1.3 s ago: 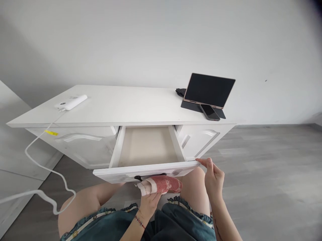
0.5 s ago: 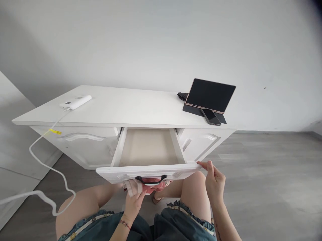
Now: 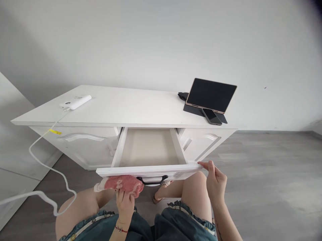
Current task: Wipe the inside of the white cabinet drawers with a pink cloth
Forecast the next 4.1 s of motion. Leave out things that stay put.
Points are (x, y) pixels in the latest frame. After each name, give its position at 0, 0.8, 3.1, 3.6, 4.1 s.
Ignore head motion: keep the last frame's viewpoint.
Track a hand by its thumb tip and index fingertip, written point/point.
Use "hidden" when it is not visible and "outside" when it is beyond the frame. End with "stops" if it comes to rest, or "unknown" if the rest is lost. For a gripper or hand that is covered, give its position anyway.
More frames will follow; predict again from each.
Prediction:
pink cloth: (121, 184) (109, 182) hidden (146, 205) (145, 184)
white drawer with black handle: (149, 157) (149, 157) (149, 139) (149, 138) (150, 137)
left hand: (129, 191)/(132, 186) (119, 187)/(118, 189) unknown
right hand: (210, 161)/(199, 163) (210, 160)/(199, 164) (149, 147)/(147, 146) (154, 146)/(150, 142) (167, 167)/(161, 162)

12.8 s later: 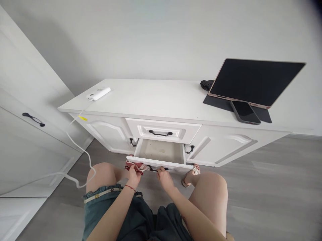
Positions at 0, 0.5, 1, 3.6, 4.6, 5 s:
pink cloth: (137, 166) (144, 168) hidden hidden (173, 165) (143, 155)
left hand: (137, 165)/(135, 165) (146, 166)/(144, 167) unknown
right hand: (158, 173)/(157, 171) (161, 172)/(158, 170) (169, 172)/(163, 169) (193, 158)/(189, 159) stops

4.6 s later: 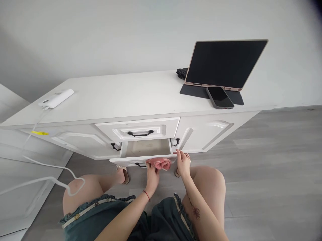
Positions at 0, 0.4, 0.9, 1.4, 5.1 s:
pink cloth: (159, 163) (127, 161) (126, 165) (125, 169) hidden
white drawer with black handle: (145, 153) (147, 152) (143, 153) (144, 153) (142, 145)
left hand: (157, 168)/(159, 162) (129, 165)/(129, 163) unknown
right hand: (178, 151)/(174, 153) (178, 151)/(174, 153) (164, 158)/(164, 155) (146, 170)/(144, 165) unknown

